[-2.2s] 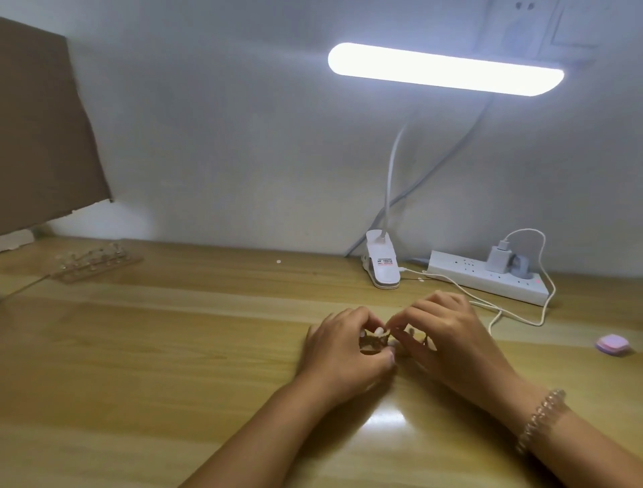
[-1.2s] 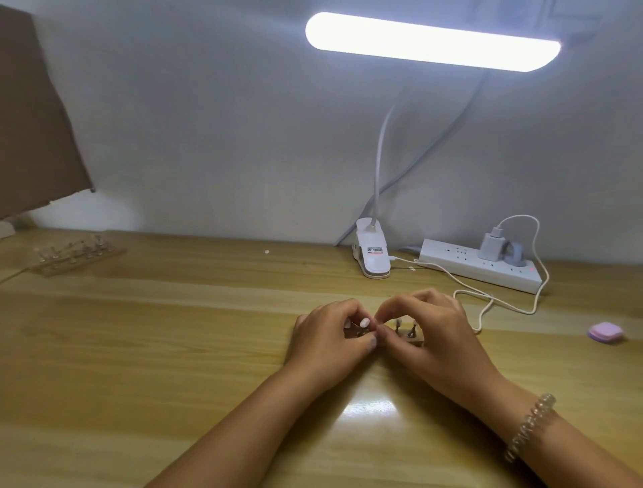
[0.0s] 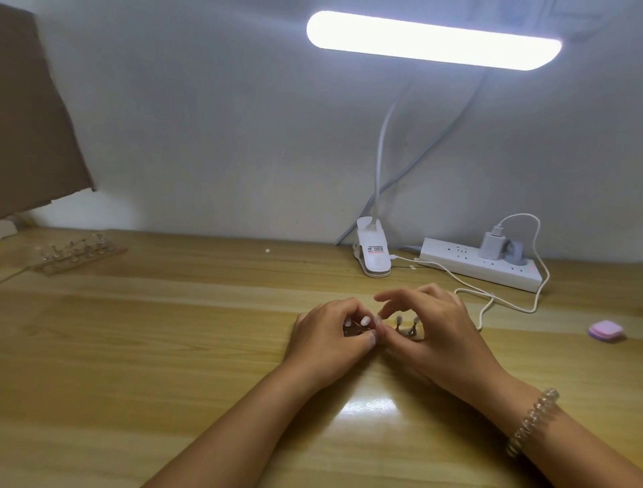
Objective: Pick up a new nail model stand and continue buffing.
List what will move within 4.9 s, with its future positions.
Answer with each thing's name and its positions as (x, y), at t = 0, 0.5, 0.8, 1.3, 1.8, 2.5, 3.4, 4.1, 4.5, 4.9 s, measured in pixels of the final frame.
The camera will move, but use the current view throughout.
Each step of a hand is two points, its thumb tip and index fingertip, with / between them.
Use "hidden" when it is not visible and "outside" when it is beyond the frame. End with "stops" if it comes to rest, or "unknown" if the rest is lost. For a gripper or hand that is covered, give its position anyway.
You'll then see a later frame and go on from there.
pink and purple nail buffer block: hidden hidden hidden hidden (450, 360) (437, 352) (413, 350) (411, 363) (416, 354) (423, 348)
small metal nail tip stand: (398, 325) (398, 325) (396, 321) (397, 311) (412, 347) (400, 350) (394, 351) (393, 360) (398, 356) (403, 352)
left hand: (377, 330)/(374, 333) (379, 335)/(375, 326) (376, 331)/(374, 307) (378, 328)/(370, 298) (406, 358)/(408, 339) (399, 357)/(398, 364) (390, 350)/(406, 350) (390, 357)/(408, 353) stops
right hand: (375, 329)/(373, 302) (392, 326)/(399, 312) (388, 332)/(395, 320) (395, 312)/(394, 309) (413, 356)/(412, 351) (445, 360)/(451, 352) (408, 366)/(403, 328) (405, 373)/(413, 353) (409, 364)/(414, 352) (412, 358)/(421, 346)

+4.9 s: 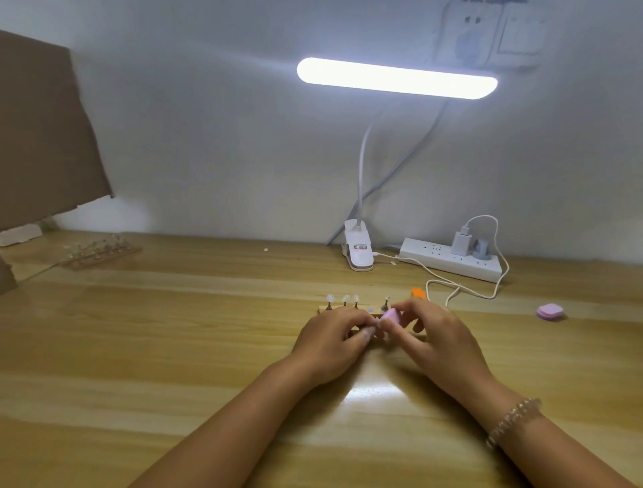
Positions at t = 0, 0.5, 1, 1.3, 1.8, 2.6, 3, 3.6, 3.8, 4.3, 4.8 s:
pink and purple nail buffer block: (390, 319) (389, 317) (386, 320) (378, 325) (378, 328) (376, 325) (388, 314) (376, 324) stops
small metal nail tip stand: (376, 325) (375, 327) (374, 327) (366, 330) (366, 331) (365, 326) (374, 321) (364, 326) stops
right hand: (381, 327)/(390, 319) (379, 331)/(388, 319) (378, 330)/(384, 320) (376, 332)/(380, 318) (373, 340)/(380, 325) (374, 334)/(384, 326) (377, 332)/(395, 322) (375, 335)/(386, 323) (374, 333)/(384, 322) (372, 337)/(382, 325) (372, 341)/(380, 324)

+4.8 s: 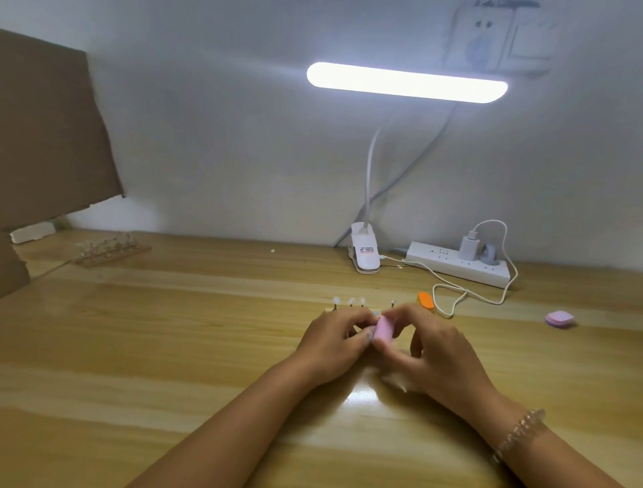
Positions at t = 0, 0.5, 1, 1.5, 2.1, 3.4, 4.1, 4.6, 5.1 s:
right hand: (378, 344)/(386, 327) (383, 339)/(393, 328) (383, 344)/(399, 332) (380, 349)/(393, 333) (385, 337)/(392, 322) (380, 340)/(389, 322) (380, 333)/(391, 328) (383, 334)/(388, 320) (382, 337)/(389, 322)

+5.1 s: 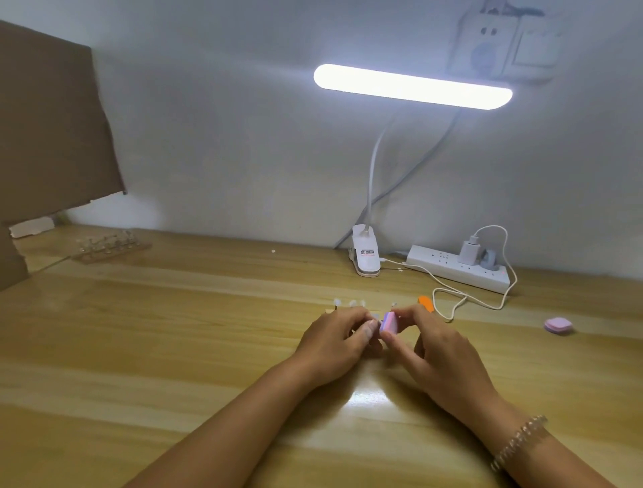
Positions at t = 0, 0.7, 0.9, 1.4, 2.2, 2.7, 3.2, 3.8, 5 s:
pink and purple nail buffer block: (389, 324) (384, 331) (388, 327) (385, 328) (385, 332) (388, 353) stops
small metal nail tip stand: (378, 323) (373, 335) (377, 327) (375, 321) (374, 328) (380, 327) (389, 323) (377, 311) (372, 301)
left hand: (372, 322)/(379, 337) (379, 335)/(383, 336) (377, 327)/(382, 335) (372, 319)/(378, 333) (372, 326)/(381, 330) (375, 326)/(384, 330) (384, 329)/(388, 320) (347, 315)/(331, 287) (352, 314)/(351, 296)
right hand: (383, 339)/(390, 325) (379, 340)/(390, 331) (383, 337)/(389, 328) (382, 339)/(388, 328) (382, 341)/(395, 335) (383, 342)/(392, 322) (391, 331)/(396, 324) (380, 318)/(383, 307) (383, 316)/(391, 315)

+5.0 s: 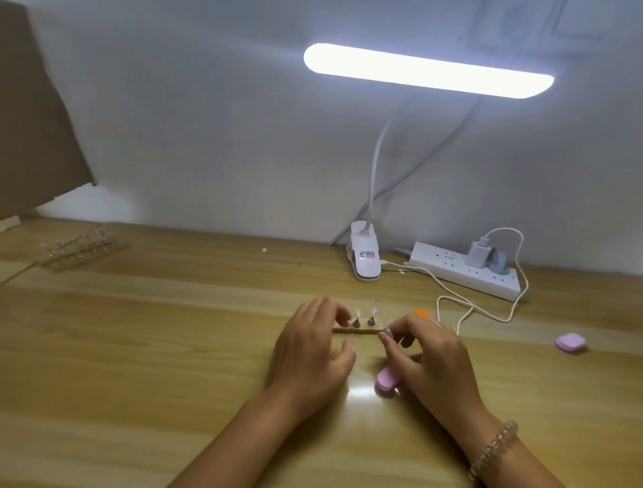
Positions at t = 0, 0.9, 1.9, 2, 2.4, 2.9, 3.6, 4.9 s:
pink and purple nail buffer block: (388, 378) (393, 375) (385, 357) (386, 354) (398, 351) (393, 358) (383, 359) (376, 369)
small metal nail tip stand: (388, 330) (364, 350) (373, 363) (374, 362) (380, 356) (373, 357) (374, 353) (368, 362)
left hand: (350, 341)/(348, 322) (362, 354)/(365, 350) (372, 362)/(385, 357) (374, 362)/(385, 357) (376, 356)/(383, 355) (370, 357)/(380, 356) (370, 351)/(383, 353) (368, 358)/(377, 365)
right hand: (384, 340)/(393, 343) (372, 385)/(393, 370) (378, 372)/(382, 343) (377, 374)/(382, 343) (392, 367)/(392, 335) (383, 377)/(381, 338) (378, 379)/(393, 362) (376, 387)/(384, 362)

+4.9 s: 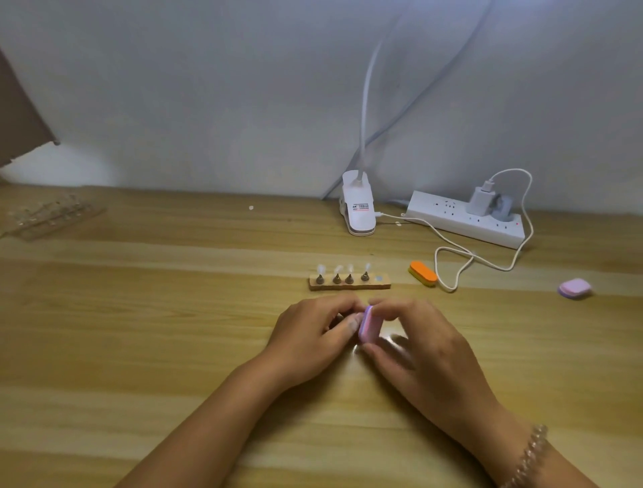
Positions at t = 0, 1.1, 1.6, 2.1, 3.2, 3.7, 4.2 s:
pink and purple nail buffer block: (370, 324) (380, 308) (374, 320) (376, 314) (369, 323) (378, 313) (381, 311)
right hand: (369, 342)/(377, 317) (372, 323)/(385, 304) (369, 331)/(381, 312) (371, 329)/(381, 311) (367, 336)/(378, 316) (371, 328)/(385, 308) (372, 328)/(386, 311)

